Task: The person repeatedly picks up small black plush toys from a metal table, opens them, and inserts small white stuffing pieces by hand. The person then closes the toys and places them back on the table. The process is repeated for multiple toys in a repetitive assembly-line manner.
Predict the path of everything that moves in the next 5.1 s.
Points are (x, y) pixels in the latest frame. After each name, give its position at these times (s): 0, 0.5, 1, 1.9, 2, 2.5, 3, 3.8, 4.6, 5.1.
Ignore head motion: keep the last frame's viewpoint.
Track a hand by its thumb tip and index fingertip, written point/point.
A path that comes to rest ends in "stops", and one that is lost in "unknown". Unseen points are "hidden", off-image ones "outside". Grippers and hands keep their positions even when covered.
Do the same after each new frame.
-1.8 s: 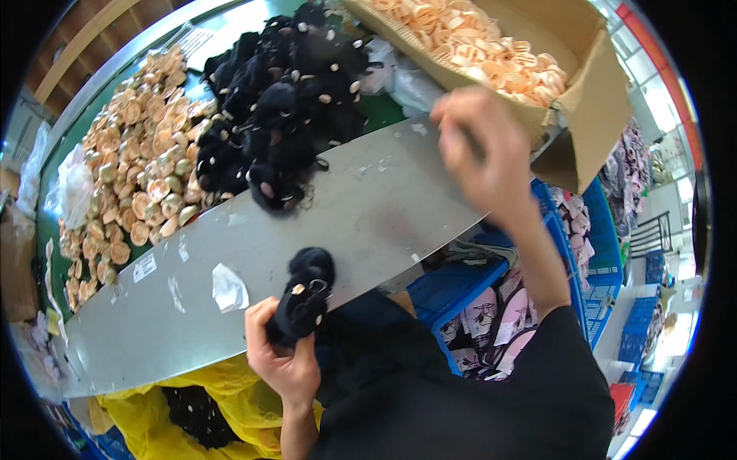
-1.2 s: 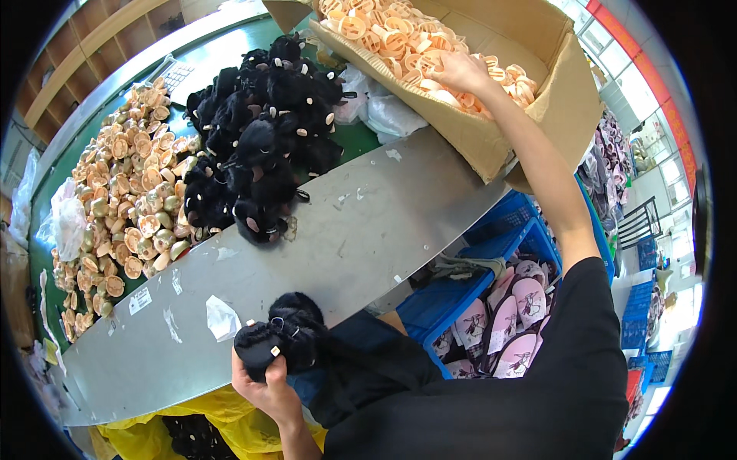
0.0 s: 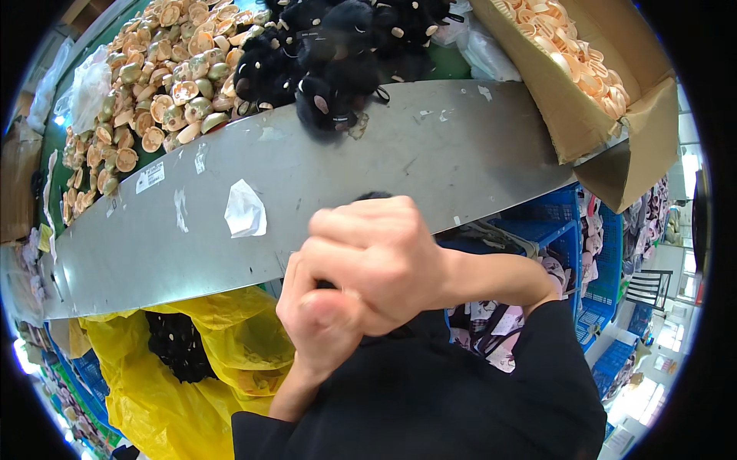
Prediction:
black plush toy with horns: (327, 282) (302, 290) (292, 297) (271, 265) (279, 262) (296, 241) (311, 233) (330, 219) (309, 246) (308, 253)
cream slotted plastic cap: hidden (320, 275) (317, 291) (295, 270) (301, 275) (308, 244) (322, 230) (342, 212) (331, 251) hidden
left hand: (362, 275)/(338, 260) (329, 278)/(307, 264) (318, 291)/(315, 270) (280, 273)/(259, 258) (283, 272)/(279, 264) (307, 254)/(296, 261) (320, 236)/(315, 242) (326, 229)/(321, 233) (308, 254)/(303, 261) (301, 268)/(293, 275)
right hand: (311, 298)/(323, 266) (281, 226)/(310, 250) (303, 315)/(290, 265) (267, 281)/(289, 248) (280, 281)/(304, 251) (293, 240)/(319, 235) (323, 219)/(317, 218) (340, 213)/(347, 197) (321, 270)/(319, 225) (313, 259)/(314, 225)

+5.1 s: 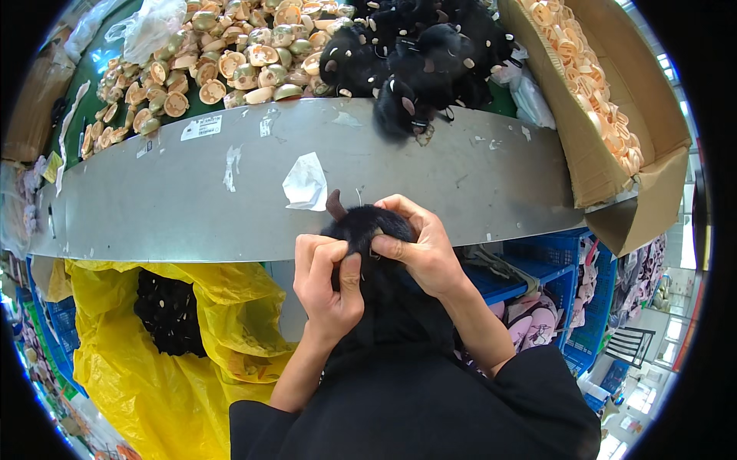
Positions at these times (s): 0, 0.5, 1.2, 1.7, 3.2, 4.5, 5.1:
black plush toy with horns: (366, 236) (141, 340) hidden hidden hidden hidden hidden
black plush toy with horns: hidden hidden hidden (368, 71) (322, 231) (348, 251) (338, 245)
peach plastic doll face shell: hidden hidden (271, 43) hidden hidden (402, 233) hidden
left hand: (359, 249)/(348, 254) (142, 378)/(137, 368) (254, 261)/(244, 252) (293, 213)/(283, 205) (302, 221)/(297, 201) (339, 257)/(318, 226) (318, 250)/(309, 223)
right hand: (370, 242)/(373, 213) (349, 150)/(351, 134) (259, 60)/(270, 39) (368, 69)/(377, 57) (371, 215)/(361, 211) (368, 230)/(373, 236) (360, 249)/(366, 233)

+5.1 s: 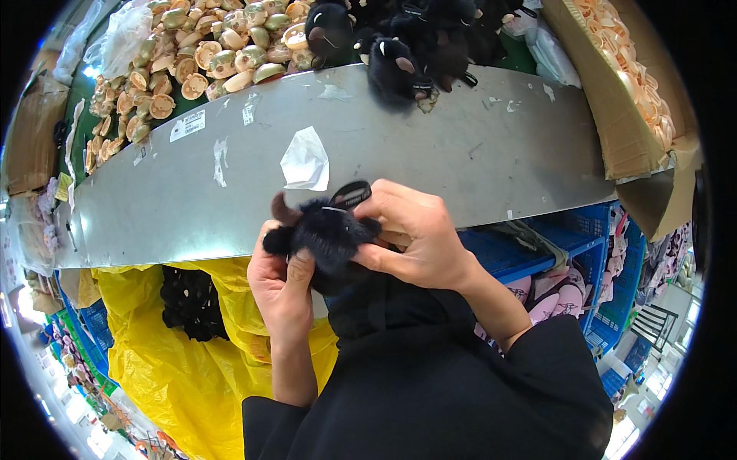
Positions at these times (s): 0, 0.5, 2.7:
black plush toy with horns: (328, 239) (340, 204) (322, 296)
left hand: (306, 247)/(298, 216) (347, 299)/(325, 249) (337, 317)/(315, 238)
right hand: (352, 243)/(360, 223) (359, 222)/(379, 234) (344, 270)/(343, 257)

